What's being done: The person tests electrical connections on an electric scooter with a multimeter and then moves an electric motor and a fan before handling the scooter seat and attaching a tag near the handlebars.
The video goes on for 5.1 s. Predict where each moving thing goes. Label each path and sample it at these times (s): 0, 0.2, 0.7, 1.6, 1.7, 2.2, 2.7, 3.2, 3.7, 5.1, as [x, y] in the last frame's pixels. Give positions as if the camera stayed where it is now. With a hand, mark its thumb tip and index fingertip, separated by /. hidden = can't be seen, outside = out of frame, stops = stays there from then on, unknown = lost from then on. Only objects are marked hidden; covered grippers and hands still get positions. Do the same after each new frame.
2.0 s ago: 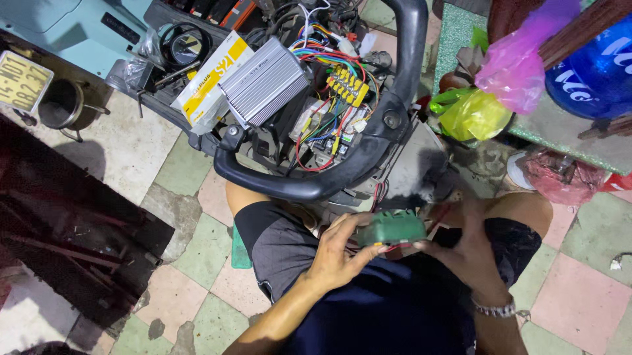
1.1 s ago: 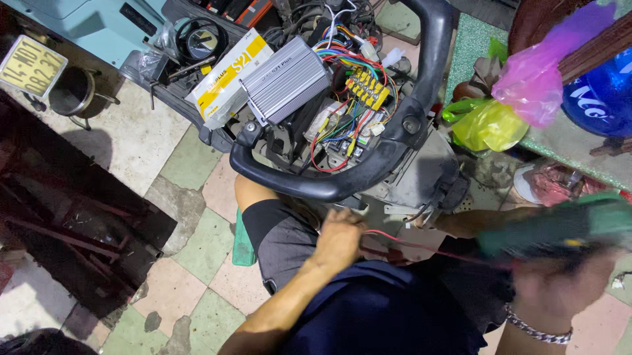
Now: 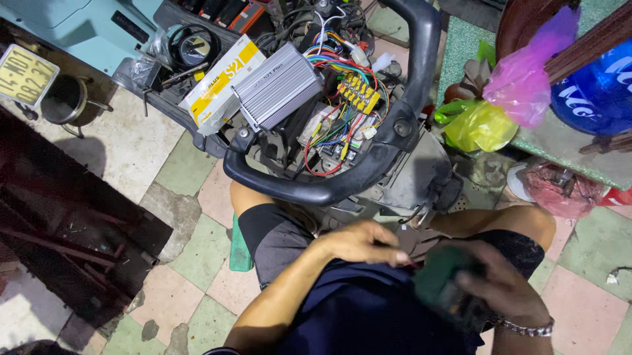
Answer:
green multimeter with test leads: [452, 284] [418, 258] [469, 228] [388, 240] [381, 232] [259, 247] [224, 244] [20, 286] outside outside
left hand: [400, 265]/[394, 267] [407, 239]/[401, 248] [414, 275]/[418, 273] [370, 229]/[368, 216] [365, 231]/[361, 212] [296, 279]/[266, 253] [257, 251]/[201, 245] [70, 277]/[52, 296] outside [249, 346]/[252, 329]
right hand: [462, 264]/[450, 236] [413, 271]/[416, 241] [508, 208]/[482, 200] [382, 233]/[392, 221] [376, 221]/[384, 209] [276, 222]/[272, 220] [237, 228]/[235, 224] [115, 267]/[133, 260] [108, 263]/[121, 269] outside

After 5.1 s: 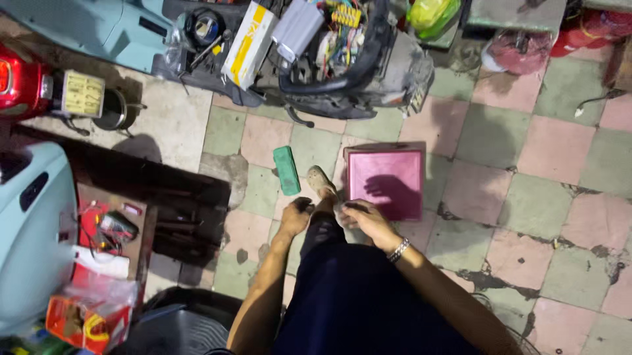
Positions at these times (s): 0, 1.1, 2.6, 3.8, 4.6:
left hand: [312, 206]/[311, 201] [367, 230]/[367, 226] [372, 287]/[370, 283] outside outside
right hand: [344, 210]/[340, 210] [455, 241]/[449, 235] [349, 278]/[348, 276] outside outside

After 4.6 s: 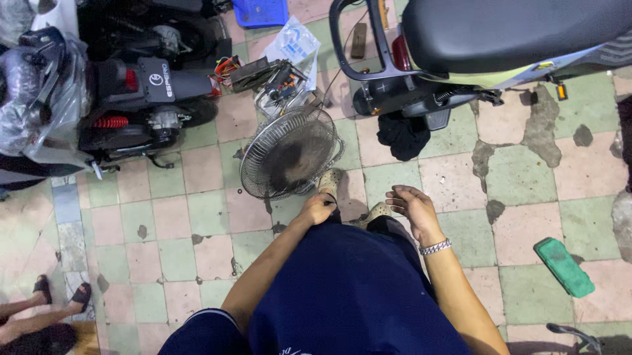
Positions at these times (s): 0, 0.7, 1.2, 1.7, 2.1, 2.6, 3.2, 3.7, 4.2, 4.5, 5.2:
metal tool tray: [283, 91] [283, 91] [283, 91] [283, 91] [297, 105] [282, 128] [227, 154] stops
hammer with wooden handle: [298, 118] [298, 118] [298, 118] [298, 118] [306, 129] [312, 119] [299, 126] [253, 163] [243, 176] stops
black and orange cordless driver: [248, 150] [248, 150] [248, 150] [248, 150] [248, 150] [248, 150] [250, 155] [232, 193] [238, 202] stops
metal floor fan: [289, 153] [289, 153] [289, 153] [289, 153] [289, 153] [289, 153] [289, 153] [289, 153] [299, 161] [295, 155] [300, 62]
left hand: [334, 206]/[333, 201] [308, 189]/[305, 185] [253, 130]/[254, 129] [260, 111]/[261, 118] [279, 126]/[274, 130] [255, 144]/[251, 142] [245, 162]/[236, 155] [234, 194]/[221, 191] [251, 201]/[252, 209] [231, 171]/[243, 171] [228, 73]/[254, 79]
right hand: [401, 190]/[393, 188] [346, 156]/[342, 157] [305, 91]/[304, 96] [308, 89]/[310, 93] [320, 94]/[328, 79] [329, 91]/[328, 83] [315, 106]/[325, 101] [264, 133]/[272, 132] [283, 118]/[296, 128] [285, 121]/[297, 134] [289, 2]/[299, 23]

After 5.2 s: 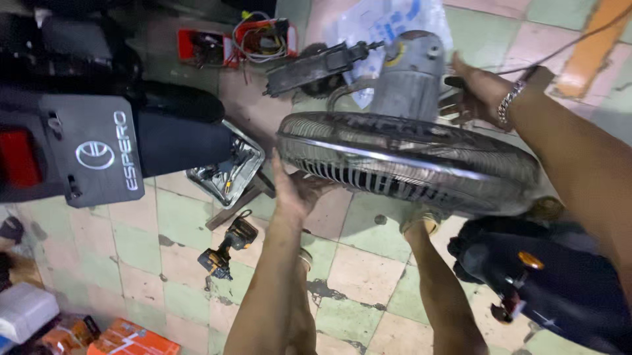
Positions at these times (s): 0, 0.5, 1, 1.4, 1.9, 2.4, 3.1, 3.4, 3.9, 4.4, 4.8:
metal floor fan: [405, 143] [395, 136] [387, 135] stops
blue and green scooter with black seat: [548, 281] [548, 281] [548, 281] outside outside outside outside outside outside outside outside
left hand: [271, 152]/[314, 155] [386, 154]/[366, 101] outside/[427, 323] outside outside outside outside outside outside outside outside
right hand: [465, 49]/[448, 74] [508, 139]/[499, 139] outside outside outside outside outside outside outside outside outside

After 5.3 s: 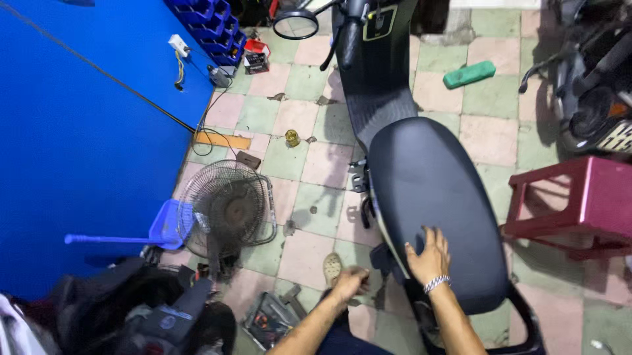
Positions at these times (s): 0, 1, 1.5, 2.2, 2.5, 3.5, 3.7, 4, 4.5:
blue and green scooter with black seat: [415, 163] [394, 132] [384, 103] [386, 108] [405, 148] stops
key ring with orange tag: hidden hidden hidden [372, 2] [368, 108] stops
left hand: [366, 271]/[368, 278] [335, 55]/[323, 30] outside outside [340, 55]/[338, 49] [365, 102]/[366, 105] [364, 106]/[361, 111] [374, 136]/[373, 140] [363, 162]/[364, 166]
right hand: [408, 246]/[425, 225] [400, 181]/[409, 188] outside outside [391, 106]/[392, 108] [351, 139]/[354, 146] [349, 145]/[353, 151] [398, 258]/[379, 260] [423, 290]/[413, 285]

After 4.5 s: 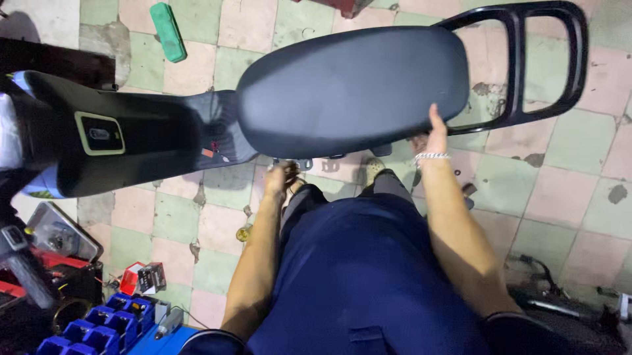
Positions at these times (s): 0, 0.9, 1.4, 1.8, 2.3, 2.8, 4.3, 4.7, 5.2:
blue and green scooter with black seat: [267, 104] [267, 104] [267, 104] [281, 100] [295, 97] [313, 54] [280, 109] [274, 120] [281, 116]
left hand: [286, 161]/[291, 160] [342, 200]/[346, 200] [346, 193]/[350, 194] [356, 177]/[356, 175] [441, 37]/[434, 20] [439, 30]/[430, 19] [358, 113]/[345, 90] [329, 162]/[320, 130] [344, 173]/[328, 142]
right hand: [440, 105]/[428, 113] [397, 193]/[392, 191] [404, 188]/[411, 179] [450, 86]/[483, 77] [442, 97]/[462, 75] [458, 66]/[461, 66] [384, 114]/[399, 72] [346, 145]/[351, 98] [364, 169]/[359, 127]

